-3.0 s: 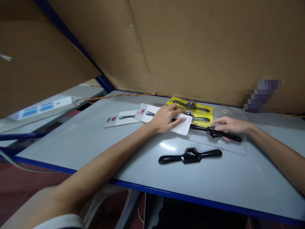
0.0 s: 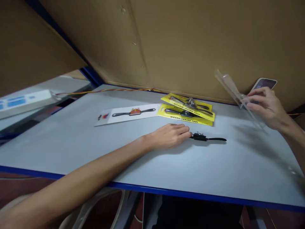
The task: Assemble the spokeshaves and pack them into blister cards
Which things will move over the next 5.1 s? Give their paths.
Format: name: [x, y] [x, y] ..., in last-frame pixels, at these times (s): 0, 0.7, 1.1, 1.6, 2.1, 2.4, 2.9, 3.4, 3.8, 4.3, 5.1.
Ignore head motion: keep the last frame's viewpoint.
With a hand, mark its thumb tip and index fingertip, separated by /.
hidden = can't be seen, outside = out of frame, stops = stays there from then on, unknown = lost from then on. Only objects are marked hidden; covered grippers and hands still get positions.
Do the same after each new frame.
yellow and white backing card: [129, 114] [129, 114] [129, 114] [128, 112] [137, 108] [137, 115] [137, 119] [138, 118] [145, 120] [150, 121] [190, 132]
black spokeshave: [199, 137] [198, 132] [201, 128] [202, 133] [196, 123] [197, 124] [197, 124] [198, 123] [198, 125] [197, 127] hidden
clear plastic blister: [240, 101] [198, 139] [201, 134] [202, 138] [196, 127] [197, 128] [197, 128] [197, 127] [198, 128] [198, 130] [199, 141]
left hand: [184, 135]/[186, 139] [172, 107]/[166, 96] [147, 96]/[146, 99] [147, 100]/[141, 104] [155, 101]/[147, 105] [163, 114]/[151, 114] [165, 117]/[152, 118] [167, 116]/[157, 115] [169, 118]/[161, 116] [176, 117]/[165, 115] [216, 129]/[214, 123]
right hand: [243, 105]/[239, 105] [202, 148]/[201, 149] [205, 138]/[209, 138] [208, 136]/[208, 134] [215, 127]/[213, 113] [214, 125]/[214, 115] [215, 124]/[215, 119] [216, 123]/[218, 119] [216, 124]/[218, 118] [215, 125]/[216, 120] [211, 138]/[205, 121]

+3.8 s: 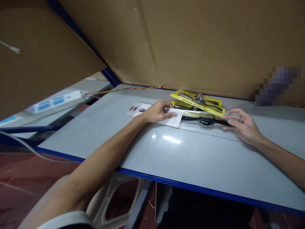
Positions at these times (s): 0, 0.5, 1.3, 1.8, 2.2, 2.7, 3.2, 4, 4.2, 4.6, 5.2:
yellow and white backing card: [155, 114] [161, 115] [198, 127] [206, 124] [201, 125] [193, 118] [194, 114] [202, 119] [206, 119] [205, 120] [203, 123]
black spokeshave: [206, 121] [206, 123] hidden hidden hidden [192, 117] [194, 118] [200, 128] [202, 129] [199, 130] [203, 127]
clear plastic blister: [206, 124] [207, 126] [209, 137] [206, 128] [200, 128] [192, 117] [194, 117] [201, 126] [203, 126] [200, 127] [203, 125]
left hand: [178, 113]/[171, 112] [185, 113]/[175, 111] [225, 125]/[224, 118] [219, 112]/[219, 110] [166, 90]/[167, 93] [174, 96]/[174, 98] [176, 101]/[177, 103] [185, 108]/[179, 116] [186, 109]/[180, 117] [184, 107]/[177, 116] [183, 102]/[183, 107]
right hand: [226, 120]/[229, 113] [225, 121]/[226, 115] [220, 134]/[214, 116] [220, 123]/[219, 121] [221, 123]/[217, 121] [212, 135]/[204, 127] [215, 130]/[208, 127] [215, 134]/[208, 124] [214, 133]/[208, 122] [212, 133]/[206, 122] [218, 131]/[218, 129]

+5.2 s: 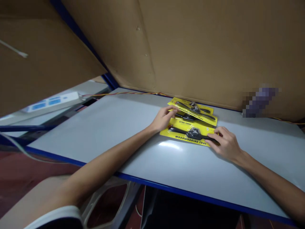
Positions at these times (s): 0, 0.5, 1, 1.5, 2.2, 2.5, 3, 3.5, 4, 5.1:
yellow and white backing card: [193, 113] [193, 113] [193, 113] [193, 113] [193, 113] [193, 113] [193, 113] [193, 113] [186, 112] [177, 118]
yellow and white backing card: [189, 132] [194, 126] [185, 133] [175, 139] [170, 134] [146, 123] [128, 121] [130, 125] stops
black spokeshave: [194, 109] [194, 109] [194, 109] [194, 109] [194, 109] [194, 109] [194, 109] [194, 109] [193, 109] [192, 119]
black spokeshave: [193, 134] [199, 128] [193, 132] [186, 133] [185, 129] [186, 134] [189, 139] stops
clear plastic blister: [193, 109] [193, 109] [193, 109] [193, 109] [193, 109] [193, 109] [193, 109] [193, 109] [191, 110] [188, 118]
clear plastic blister: [193, 133] [198, 128] [191, 132] [184, 134] [184, 131] [185, 135] [212, 120] [247, 144] stops
left hand: [176, 111]/[176, 115] [177, 113]/[182, 113] [165, 117]/[172, 116] [155, 116]/[163, 115] [151, 106]/[155, 108] [128, 104]/[133, 106] [117, 106]/[113, 111] [147, 107]/[146, 101] [168, 104]/[170, 101] [170, 102]/[175, 104]
right hand: [206, 139]/[206, 137] [210, 135]/[211, 134] [203, 140]/[202, 132] [195, 142]/[192, 130] [196, 139]/[194, 126] [197, 141]/[195, 134] [234, 134]/[226, 120] [263, 138]/[259, 130] [196, 114]/[200, 105] [191, 125]/[192, 114]

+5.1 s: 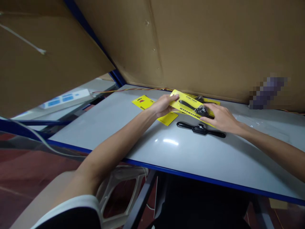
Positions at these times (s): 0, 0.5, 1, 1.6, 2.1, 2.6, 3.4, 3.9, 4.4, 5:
yellow and white backing card: [192, 107] [167, 108] [151, 109] [147, 105] stops
yellow and white backing card: [196, 112] [196, 112] [196, 112] [198, 112] [195, 106] [193, 104] [156, 97] [157, 107] [152, 104] [152, 104]
yellow and white backing card: [204, 102] [204, 102] [204, 102] [204, 102] [204, 102] [204, 102] [204, 102] [204, 102] [197, 100] [196, 93]
black spokeshave: [201, 111] [198, 116] [200, 122] stops
black spokeshave: [197, 110] [197, 110] [197, 110] [198, 109] [198, 103] [200, 104] [201, 111] [204, 114] stops
black spokeshave: hidden [199, 99] [199, 99] [199, 99] [199, 99] [199, 99] [199, 99] [199, 99] [199, 98] [202, 94]
clear plastic blister: [199, 109] [198, 112] [253, 119] [261, 123] [270, 127] [270, 127] [270, 127] hidden hidden hidden
clear plastic blister: [197, 110] [197, 110] [197, 110] [198, 110] [197, 104] [198, 104] [198, 107] hidden hidden hidden
right hand: [200, 117]/[200, 107] [203, 119]/[202, 109] [254, 124]/[260, 118] [215, 112]/[212, 104] [193, 110]/[195, 103] [199, 111]/[200, 101] [202, 114]/[204, 104] unknown

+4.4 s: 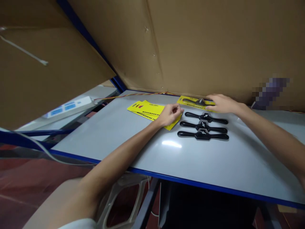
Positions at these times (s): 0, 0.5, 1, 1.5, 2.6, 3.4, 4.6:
yellow and white backing card: [198, 103] [197, 97] [197, 99] [191, 100] hidden [158, 107] hidden
black spokeshave: [201, 102] [203, 97] [205, 100] [200, 100] [208, 105] stops
clear plastic blister: [200, 102] [201, 97] [203, 100] [198, 99] [244, 110] [253, 120] [263, 123]
left hand: [185, 110]/[176, 113] [174, 96]/[168, 105] [183, 101]/[183, 97] [173, 94]/[172, 96] unknown
right hand: [205, 109]/[204, 101] [202, 103]/[202, 94] [204, 107]/[201, 96] [198, 107]/[198, 97] [246, 111]/[246, 102] [255, 123]/[253, 118] [253, 127]/[248, 125]

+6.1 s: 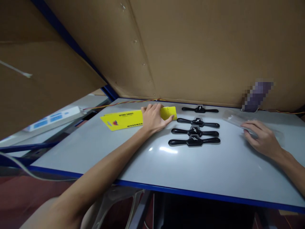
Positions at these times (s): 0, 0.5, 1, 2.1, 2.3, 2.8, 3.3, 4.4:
yellow and white backing card: [138, 118] [134, 115] [138, 112] hidden hidden hidden hidden hidden
black spokeshave: [194, 132] [194, 132] [194, 132] [195, 131] [194, 131] [196, 126] [199, 120] [199, 121]
black spokeshave: [194, 141] [194, 141] [194, 141] [193, 142] [192, 142] [195, 130] [199, 124] [198, 127]
black spokeshave: [197, 122] [197, 122] [197, 122] [197, 122] [197, 122] [197, 120] [200, 115] [199, 115]
left hand: [172, 116]/[164, 109] [165, 111]/[161, 109] [163, 110]/[164, 108] [174, 128]/[170, 130] [178, 131]/[170, 136] [189, 128]/[187, 129] [190, 123]/[188, 124] [198, 130]/[196, 126]
right hand: [244, 130]/[239, 128] [245, 130]/[240, 126] [244, 130]/[239, 126] [203, 139]/[198, 138] [196, 137]/[195, 140] [197, 126]/[199, 128] [209, 107]/[208, 107] [200, 126]/[201, 125]

